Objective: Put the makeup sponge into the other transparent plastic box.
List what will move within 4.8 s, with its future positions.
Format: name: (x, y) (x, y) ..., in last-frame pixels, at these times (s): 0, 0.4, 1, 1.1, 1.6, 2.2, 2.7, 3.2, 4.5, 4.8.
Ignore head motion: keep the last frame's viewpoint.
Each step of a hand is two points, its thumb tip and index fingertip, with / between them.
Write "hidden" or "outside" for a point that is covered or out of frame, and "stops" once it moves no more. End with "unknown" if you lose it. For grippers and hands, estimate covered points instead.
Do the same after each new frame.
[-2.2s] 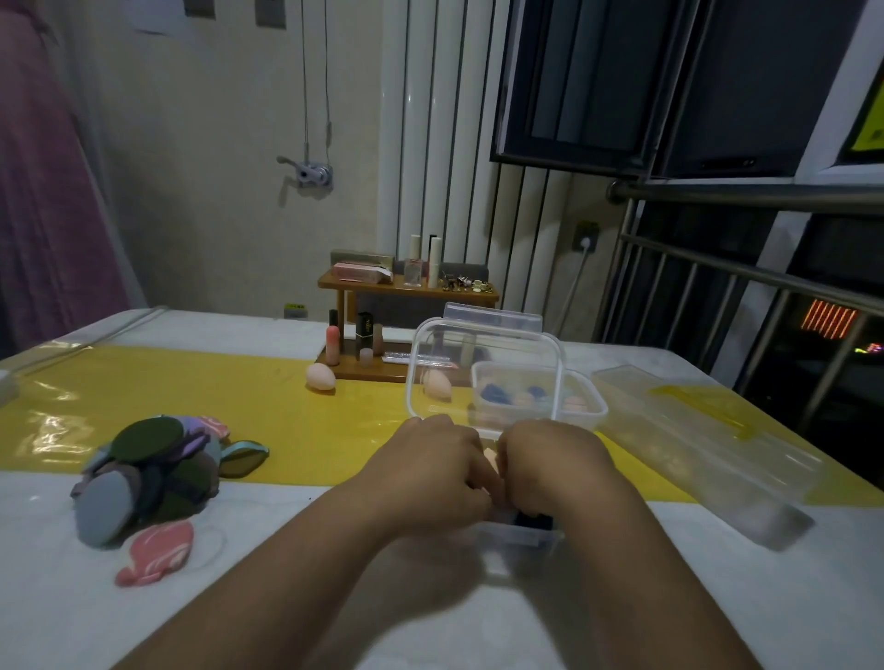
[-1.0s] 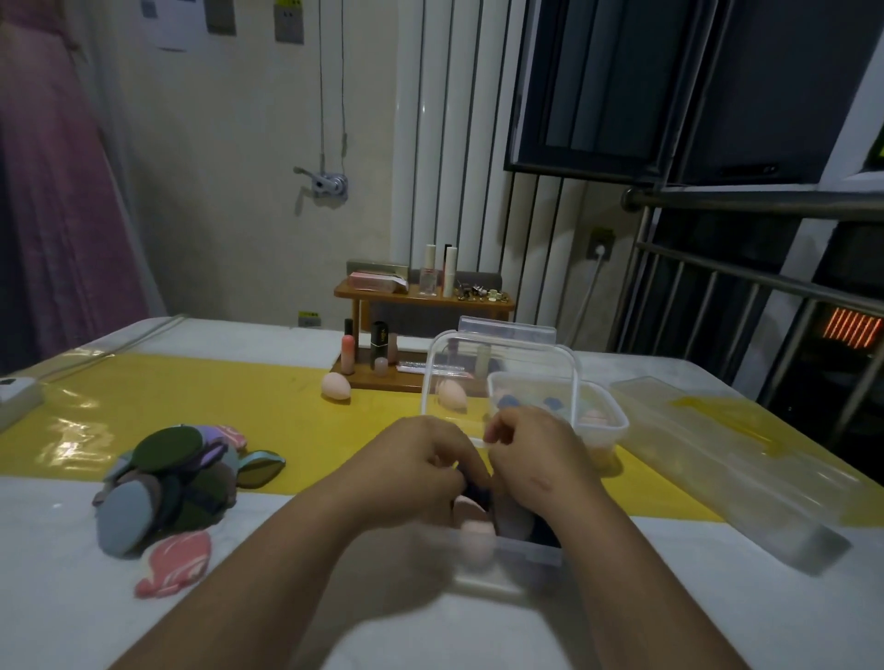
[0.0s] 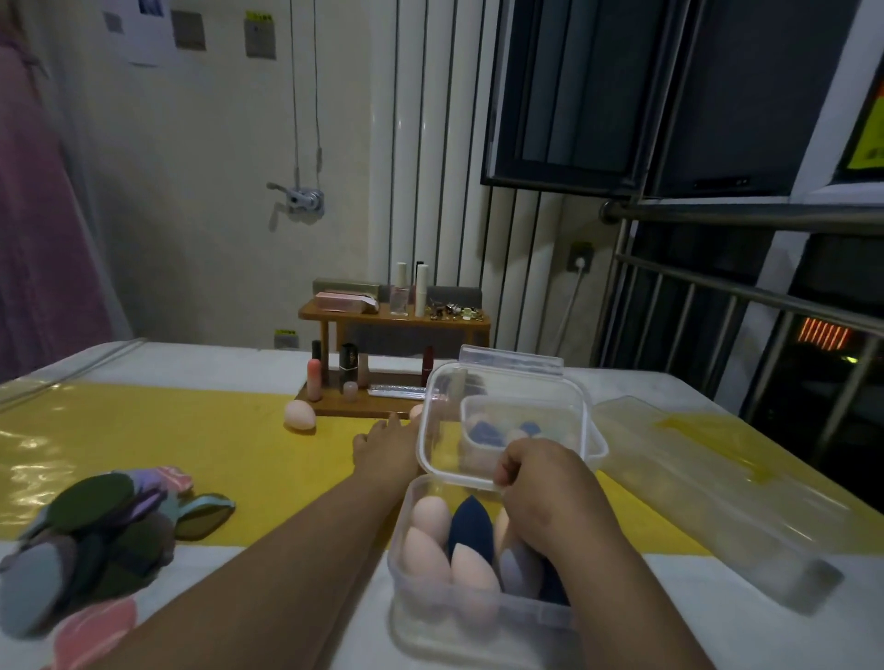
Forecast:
pale pink egg-shaped makeup sponge: (418, 413) (407, 418) (360, 442) (387, 451) (437, 509) (412, 564) (407, 588) (338, 556) stops
clear plastic box with hinged lid: (486, 573) (486, 573) (486, 573) (486, 573) (486, 573) (467, 593) (466, 600) (452, 583) (396, 541) (395, 540)
left hand: (433, 442)/(423, 426) (427, 435)/(433, 449) (355, 440)/(355, 450) (379, 450)/(367, 457) (407, 530)/(408, 540) (389, 525)/(412, 541) (390, 521)/(407, 544) (367, 510)/(378, 534) (304, 412)/(315, 370) (305, 422)/(315, 406)
right hand: (508, 484)/(496, 487) (502, 479)/(488, 479) (468, 458)/(455, 452) (449, 440)/(446, 441) (442, 494)/(438, 485) (415, 571)/(421, 550) (417, 575)/(397, 578) (418, 522)/(405, 529) (430, 472)/(409, 454) (430, 475)/(410, 452)

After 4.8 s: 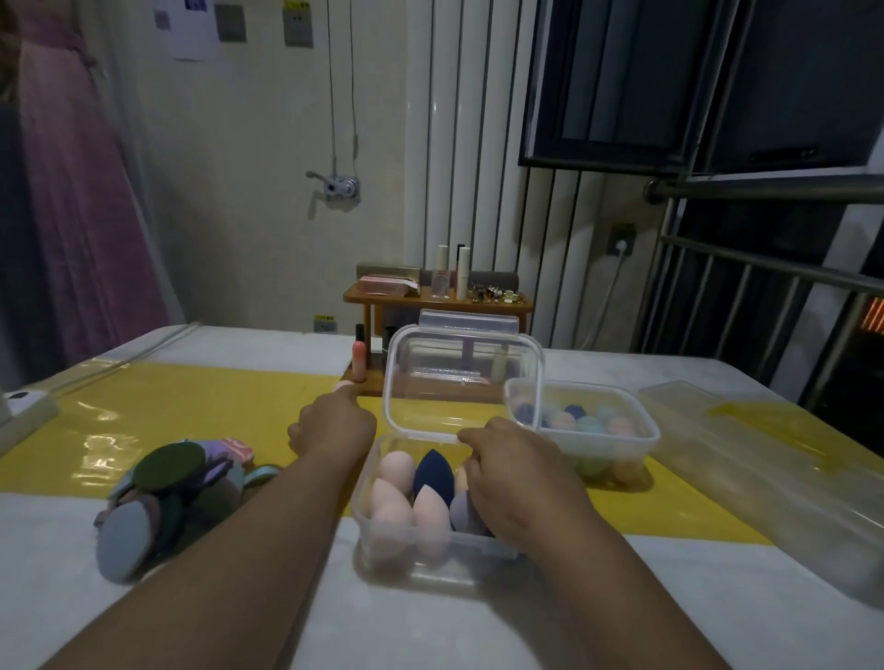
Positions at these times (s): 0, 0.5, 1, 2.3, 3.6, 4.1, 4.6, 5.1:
pale pink egg-shaped makeup sponge: (345, 388) (377, 402) (429, 453) (420, 544) (415, 553) (405, 551) stops
left hand: (352, 400)/(360, 386) (373, 394)/(362, 390) (432, 452)/(421, 420) (409, 494)/(442, 497) (404, 501)/(423, 506) (404, 475)/(421, 462) (376, 405)/(371, 388) (321, 373)/(361, 378)
right hand: (478, 453)/(456, 430) (471, 444)/(455, 425) (439, 441)/(443, 429) (430, 516)/(418, 512) (439, 511)/(402, 515) (506, 445)/(502, 426) (504, 432)/(491, 419) (497, 374)/(518, 359)

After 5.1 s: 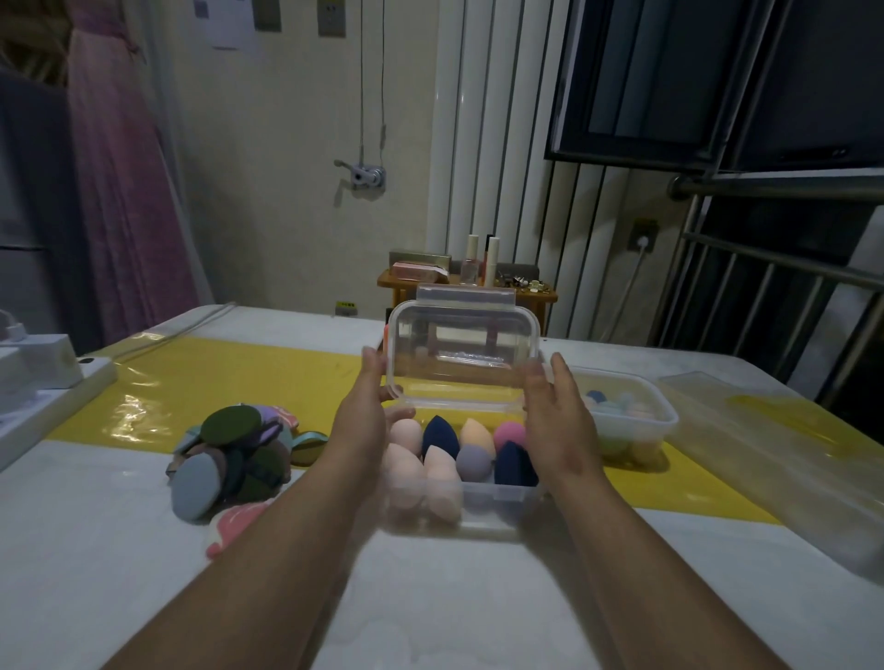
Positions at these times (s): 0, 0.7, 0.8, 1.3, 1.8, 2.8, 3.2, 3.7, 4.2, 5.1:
clear plastic box with hinged lid: (463, 477) (454, 449) (454, 447) (454, 443) (456, 444) (462, 443) (467, 440) (457, 436) (424, 409) (412, 396)
clear lidded box of pastel sponges: (604, 416) (604, 416) (604, 416) (604, 416) (604, 416) (604, 416) (604, 416) (603, 411) (578, 416) (549, 407)
left hand: (367, 347)/(401, 354) (386, 391)/(403, 377) (387, 391)/(403, 379) (418, 411)/(422, 386) (437, 431)/(433, 396) (440, 474)/(433, 396) (482, 464)/(462, 373) (507, 457)/(515, 403) (462, 418)/(472, 374) (456, 421)/(443, 362)
right hand: (531, 353)/(547, 343) (539, 397)/(518, 388) (531, 397)/(515, 389) (504, 412)/(496, 408) (479, 442)/(490, 400) (481, 463)/(487, 397) (540, 401)/(536, 391) (583, 417)/(575, 396) (545, 431)/(544, 423) (523, 420)/(498, 374)

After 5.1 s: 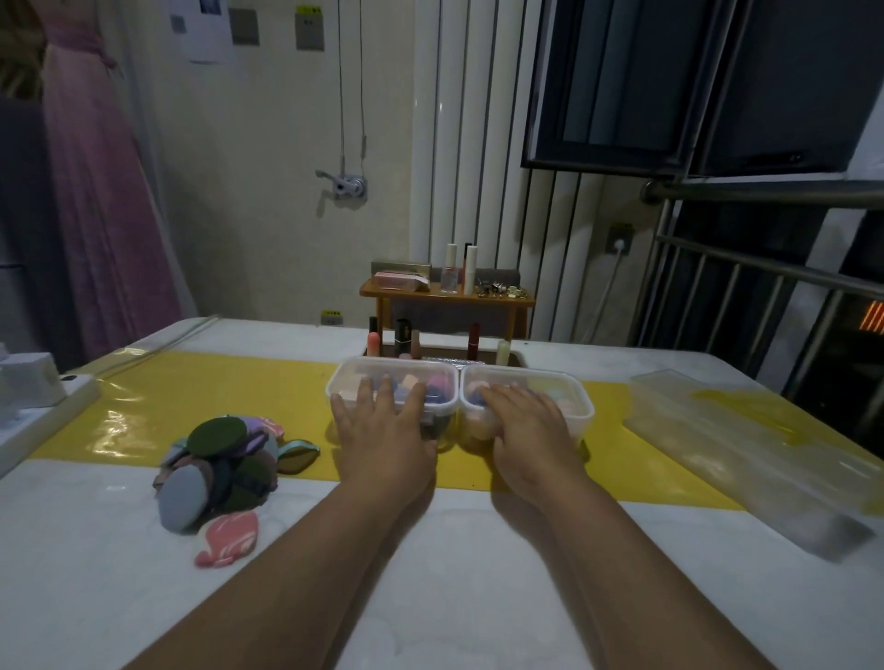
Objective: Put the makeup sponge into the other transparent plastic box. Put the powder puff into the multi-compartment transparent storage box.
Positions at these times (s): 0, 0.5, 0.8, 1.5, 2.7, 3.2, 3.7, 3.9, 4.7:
clear compartment storage box with yellow handle: (753, 450) (753, 450) (753, 450) (742, 440) (639, 511) (479, 482) (472, 478) (469, 476) (468, 472)
left hand: (437, 424)/(424, 368) (546, 417)/(542, 352) (653, 433)/(648, 363) (708, 438)/(721, 399) (645, 537)/(602, 495) (461, 500)/(461, 441) (428, 517)/(460, 440) (426, 511)/(427, 456) (443, 450)/(423, 412)
right hand: (501, 421)/(477, 378) (608, 408)/(604, 369) (713, 437)/(718, 391) (755, 474)/(767, 423) (695, 544)/(649, 458) (503, 504)/(490, 431) (512, 522)/(502, 444) (510, 505)/(515, 455) (519, 453)/(524, 419)

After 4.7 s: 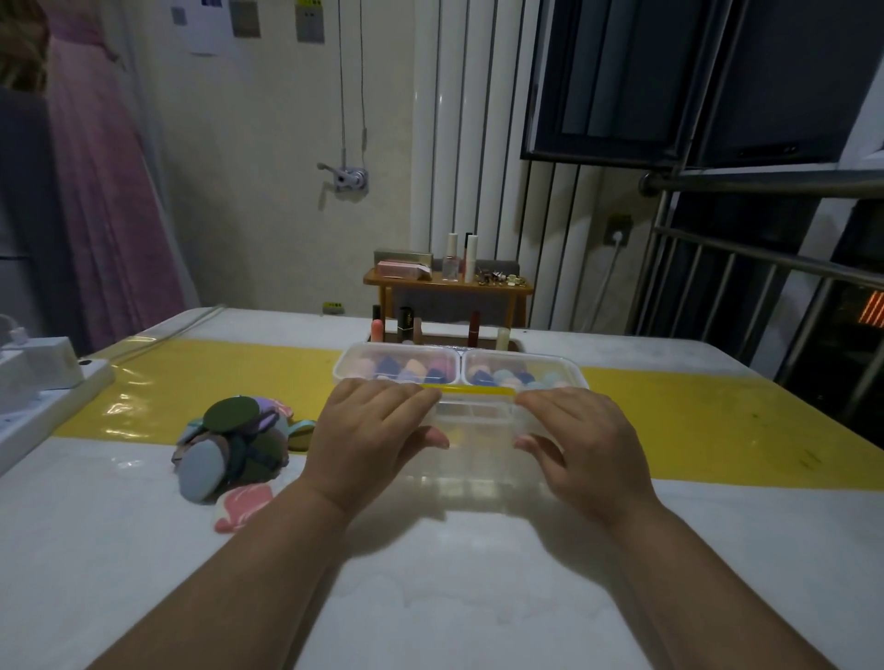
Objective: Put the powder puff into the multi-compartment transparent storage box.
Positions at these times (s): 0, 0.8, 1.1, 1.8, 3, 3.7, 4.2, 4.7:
pile of assorted powder puffs: (232, 449) (232, 449) (232, 449) (232, 449) (232, 449) (259, 442) (294, 450) (290, 438)
left hand: (447, 424)/(427, 390) (391, 407)/(387, 384) (385, 387)/(390, 387) (369, 421)/(384, 342) (334, 398)/(303, 354) (304, 430)/(295, 420) (342, 428)/(331, 426) (335, 439)/(329, 371)
right hand: (518, 427)/(523, 397) (524, 418)/(556, 400) (532, 389)/(555, 394) (459, 402)/(458, 357) (384, 415)/(388, 391) (386, 424)/(390, 399) (385, 426)/(389, 398) (401, 418)/(403, 404)

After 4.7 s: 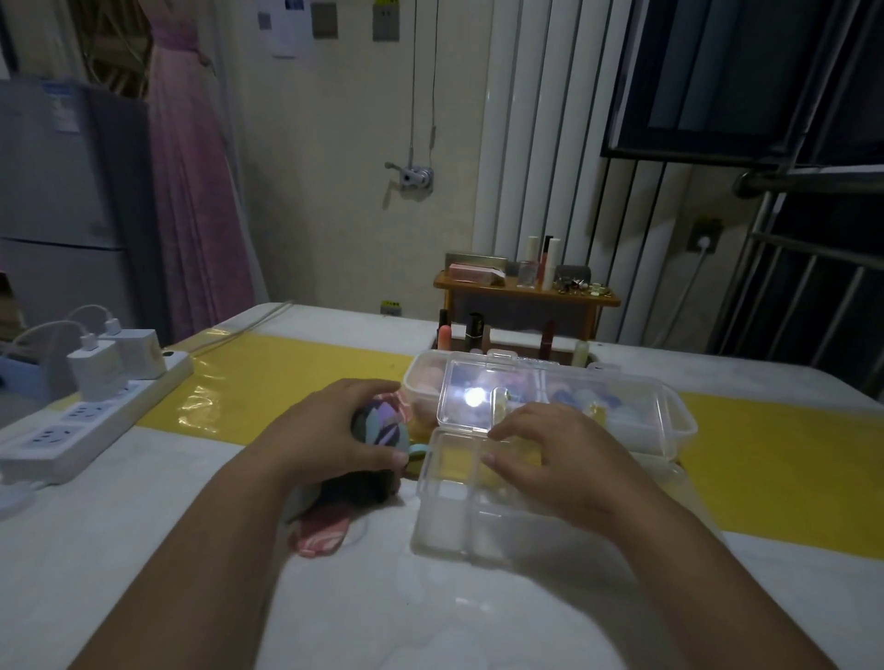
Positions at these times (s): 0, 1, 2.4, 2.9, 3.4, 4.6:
dark green round powder puff: hidden (359, 417) (458, 412) (453, 453) (448, 488) (448, 488)
light blue powder puff with ribbon: hidden hidden (380, 435) (380, 435) (380, 435) (396, 410)
left hand: (407, 459)/(401, 382) (357, 434)/(368, 430) (393, 387)/(397, 382) (375, 395)/(389, 386) (368, 397)/(387, 389) (385, 406)/(380, 389)
right hand: (483, 445)/(482, 427) (482, 446)/(481, 432) (482, 404)/(470, 403) (466, 428)/(452, 432) (453, 429)/(441, 421) (473, 424)/(458, 421)

